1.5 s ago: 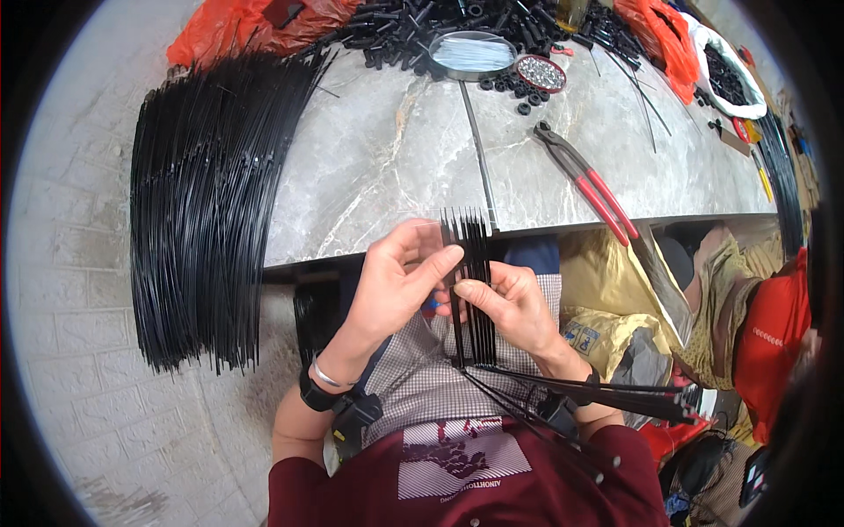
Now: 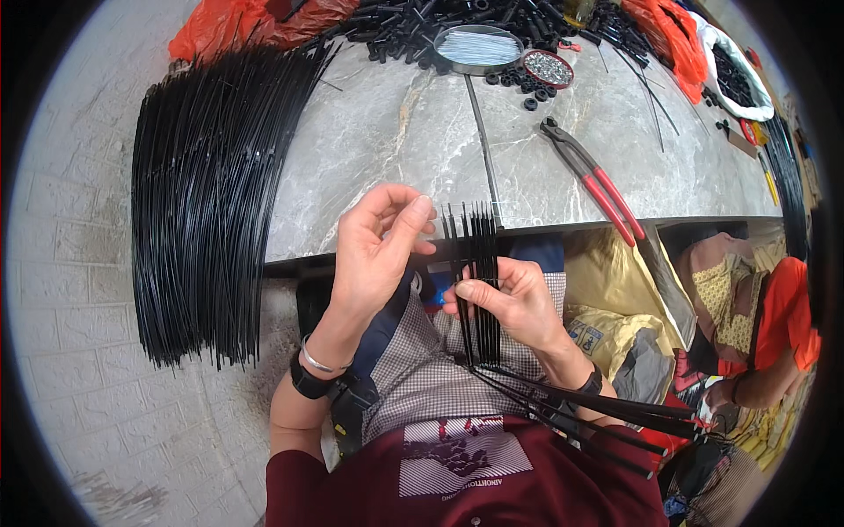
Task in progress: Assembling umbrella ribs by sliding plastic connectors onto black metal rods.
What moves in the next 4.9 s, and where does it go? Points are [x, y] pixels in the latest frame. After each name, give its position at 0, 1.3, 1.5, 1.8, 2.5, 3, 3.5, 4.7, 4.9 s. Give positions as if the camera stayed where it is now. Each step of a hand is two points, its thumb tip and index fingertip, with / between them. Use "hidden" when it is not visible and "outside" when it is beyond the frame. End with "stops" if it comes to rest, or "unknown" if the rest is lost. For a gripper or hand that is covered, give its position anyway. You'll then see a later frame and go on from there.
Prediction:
bunch of black umbrella ribs strung on a wire: [483, 316] [491, 319] [499, 307] [502, 298] [501, 301] [504, 301] [501, 302] [520, 290] [497, 293]
black plastic tubular connector: hidden hidden hidden [422, 108] [410, 150] [408, 149] [415, 159] [428, 182] [411, 188]
left hand: [426, 202]/[428, 204] [443, 88]/[430, 85] [444, 85]/[436, 75] [417, 133]/[422, 117] [412, 170]/[401, 144] [416, 168]/[413, 140] [415, 161]/[425, 158] [427, 185]/[439, 183] [406, 190]/[425, 183]
right hand: [463, 283]/[458, 287] [471, 275]/[464, 280] [481, 267]/[476, 273] [488, 258]/[481, 263] [487, 260]/[483, 262] [491, 260]/[485, 266] [488, 260]/[482, 268] [508, 246]/[502, 250] [482, 249]/[477, 256]

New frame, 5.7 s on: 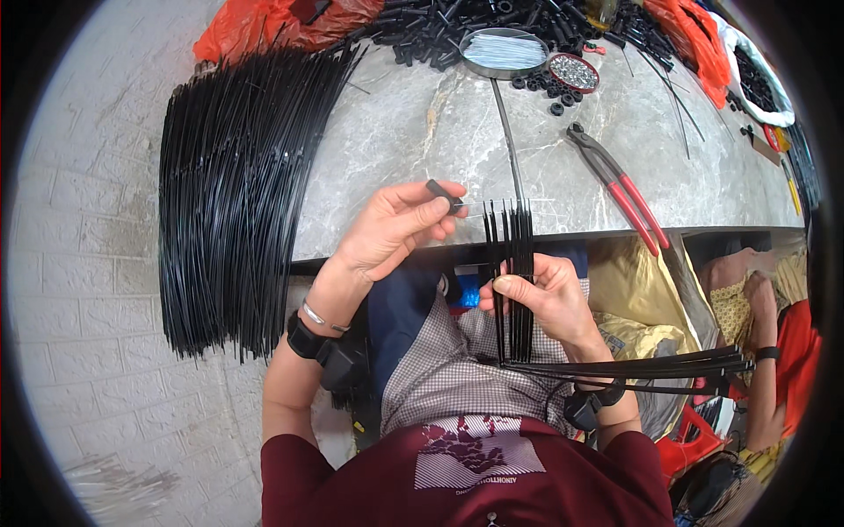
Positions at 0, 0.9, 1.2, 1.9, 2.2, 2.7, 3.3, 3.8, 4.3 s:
black plastic tubular connector: [444, 198] [458, 197] [463, 200] [462, 204] [463, 207] [467, 210] [480, 210] stops
left hand: [441, 202]/[458, 191] [452, 198]/[469, 198] [456, 201]/[474, 199] [451, 205]/[471, 207] [464, 227]/[475, 212] [470, 237]/[483, 213] [482, 236]/[491, 208] stops

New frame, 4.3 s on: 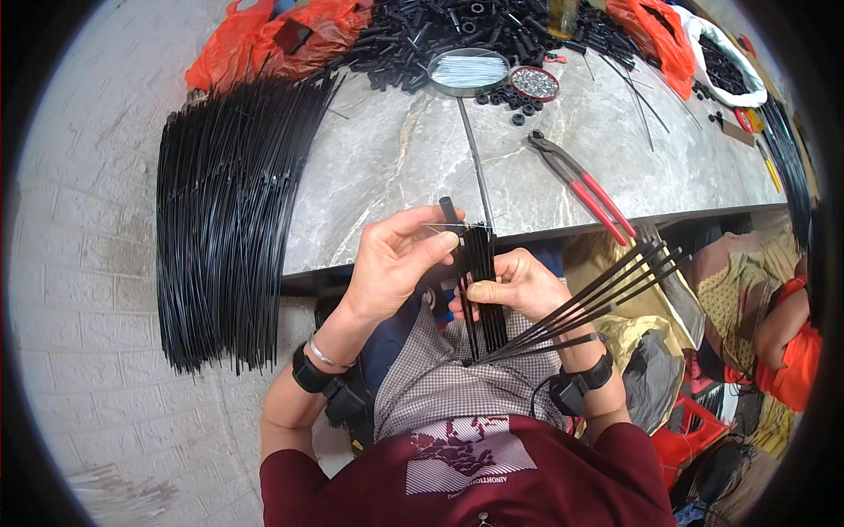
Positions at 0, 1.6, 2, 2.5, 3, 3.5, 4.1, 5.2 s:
bunch of black umbrella ribs strung on a wire: [483, 320] [482, 306] [468, 295] [463, 296] [463, 300] [461, 297] [465, 299] [499, 320]
black plastic tubular connector: [451, 216] [448, 222] [441, 226] [434, 231] [434, 234] [431, 230] [438, 235] [527, 264]
left hand: [451, 239]/[456, 212] [443, 247]/[451, 212] [439, 253]/[451, 220] [434, 262]/[436, 209] [439, 266]/[442, 233] [435, 260]/[431, 238] [440, 266]/[444, 234] [521, 265]/[536, 240]
right hand: [468, 287]/[460, 291] [468, 265]/[457, 269] [462, 267]/[450, 268] [462, 276]/[459, 260] [461, 279]/[459, 268] [460, 275]/[456, 269] [467, 279]/[461, 269] [520, 309]/[519, 289]

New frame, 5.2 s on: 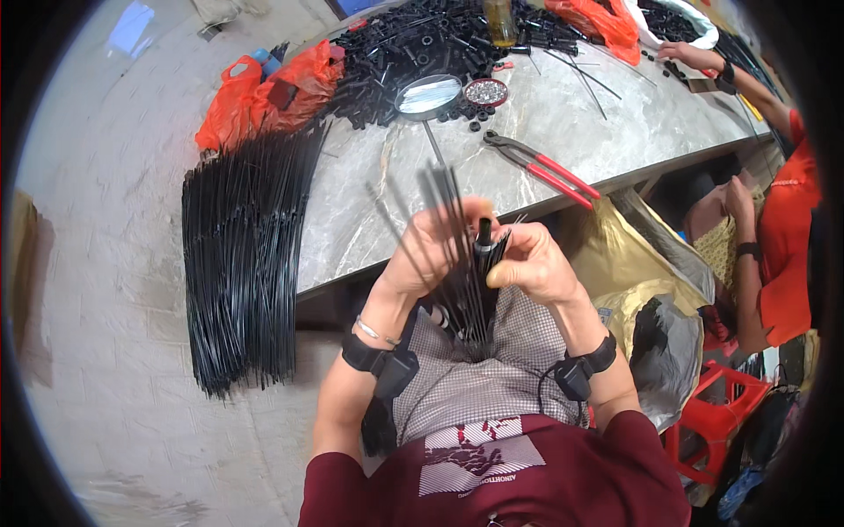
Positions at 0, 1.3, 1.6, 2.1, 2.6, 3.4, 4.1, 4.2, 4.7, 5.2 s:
bunch of black umbrella ribs strung on a wire: [470, 290] [419, 298] [414, 305] [408, 310] [408, 317] [416, 309] [407, 311] [406, 311] [398, 305] [394, 297]
black plastic tubular connector: [484, 236] [407, 230] [398, 239] [379, 243] [383, 260] [394, 239] [386, 249] [385, 250] [373, 245] [368, 239]
left hand: [475, 236]/[489, 214] [419, 259]/[408, 221] [403, 272]/[402, 242] [394, 268]/[387, 240] [396, 289]/[396, 257] [401, 267]/[396, 224] [390, 280]/[393, 230] [386, 279]/[392, 230] [379, 277]/[390, 237] [367, 262]/[377, 225]
right hand: [487, 277]/[483, 260] [420, 272]/[422, 261] [417, 279]/[413, 269] [405, 285]/[408, 274] [409, 296]/[410, 291] [421, 278]/[421, 271] [414, 285]/[416, 278] [411, 285]/[414, 273] [401, 291]/[409, 283] [400, 276]/[400, 267]

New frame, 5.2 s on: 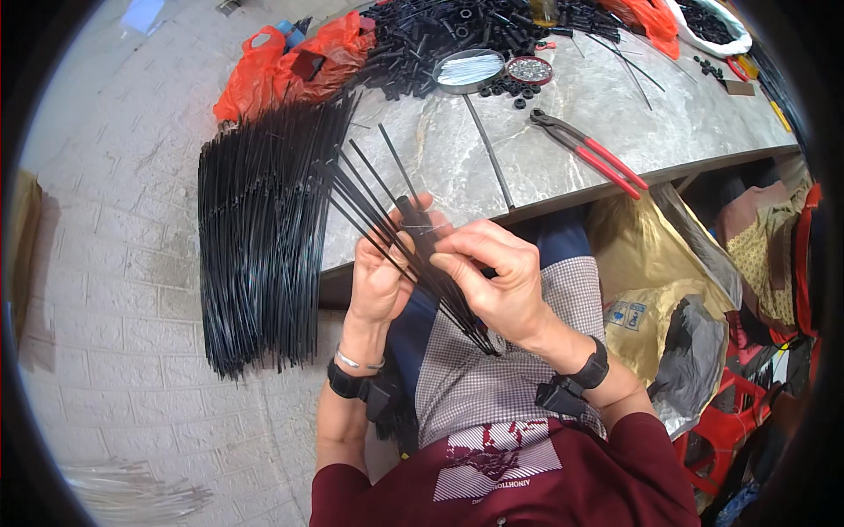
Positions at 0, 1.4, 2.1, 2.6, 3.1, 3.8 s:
bunch of black umbrella ribs strung on a wire: [435, 279] [457, 245] [371, 237] [338, 191] [412, 187] [419, 200]
black plastic tubular connector: [409, 213] [446, 200] [328, 195] [364, 191] [432, 187] [434, 203]
left hand: [408, 240]/[418, 199] [475, 220]/[470, 186] [334, 199]/[341, 170] [327, 97]/[364, 119] [391, 237]/[462, 127] [408, 240]/[447, 153]
right hand: [443, 256]/[444, 246] [474, 260]/[460, 287] [518, 245]/[504, 238] [556, 216]/[542, 216] [523, 265]/[516, 158] [465, 225]/[454, 205]

